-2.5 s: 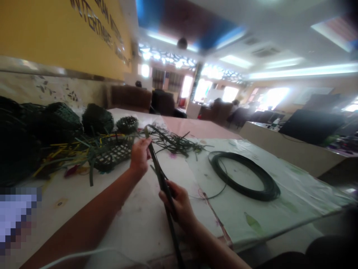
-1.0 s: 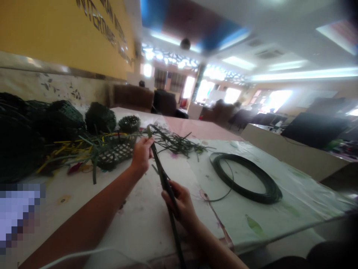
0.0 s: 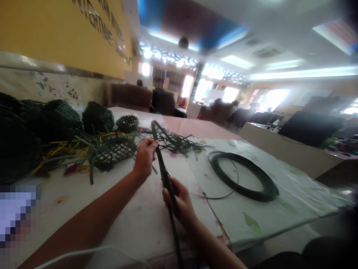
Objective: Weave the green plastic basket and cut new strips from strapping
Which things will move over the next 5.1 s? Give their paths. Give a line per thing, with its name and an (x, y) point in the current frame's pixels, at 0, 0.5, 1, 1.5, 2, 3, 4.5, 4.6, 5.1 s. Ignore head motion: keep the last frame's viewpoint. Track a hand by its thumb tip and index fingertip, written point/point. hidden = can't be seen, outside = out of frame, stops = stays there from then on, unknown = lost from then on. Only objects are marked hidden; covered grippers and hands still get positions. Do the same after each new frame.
left hand: (159, 141)/(153, 148) (155, 138)/(149, 144) (154, 138)/(150, 144) (156, 141)/(151, 148) (158, 142)/(153, 148) (155, 140)/(150, 146) (153, 137)/(148, 143) stops

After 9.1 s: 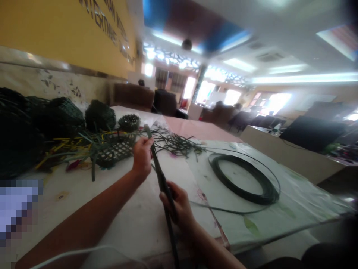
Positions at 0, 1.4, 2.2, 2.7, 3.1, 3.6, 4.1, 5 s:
right hand: (160, 193)/(160, 191) (160, 193)/(160, 191) (157, 195)/(158, 189) (159, 193)/(160, 192) (159, 193)/(161, 185) (157, 196)/(158, 188) (158, 193)/(160, 193) (159, 193)/(161, 184)

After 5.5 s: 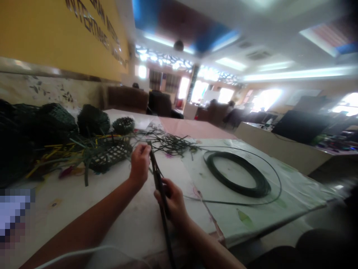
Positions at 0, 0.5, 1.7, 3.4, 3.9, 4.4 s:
green plastic strapping strip: (156, 172) (158, 174) hidden (165, 204) (165, 202) (166, 200)
black-handled scissors: (162, 190) (164, 189) (178, 172) stops
right hand: (154, 192)/(156, 184) (156, 191)/(157, 184) (171, 171)/(173, 171) unknown

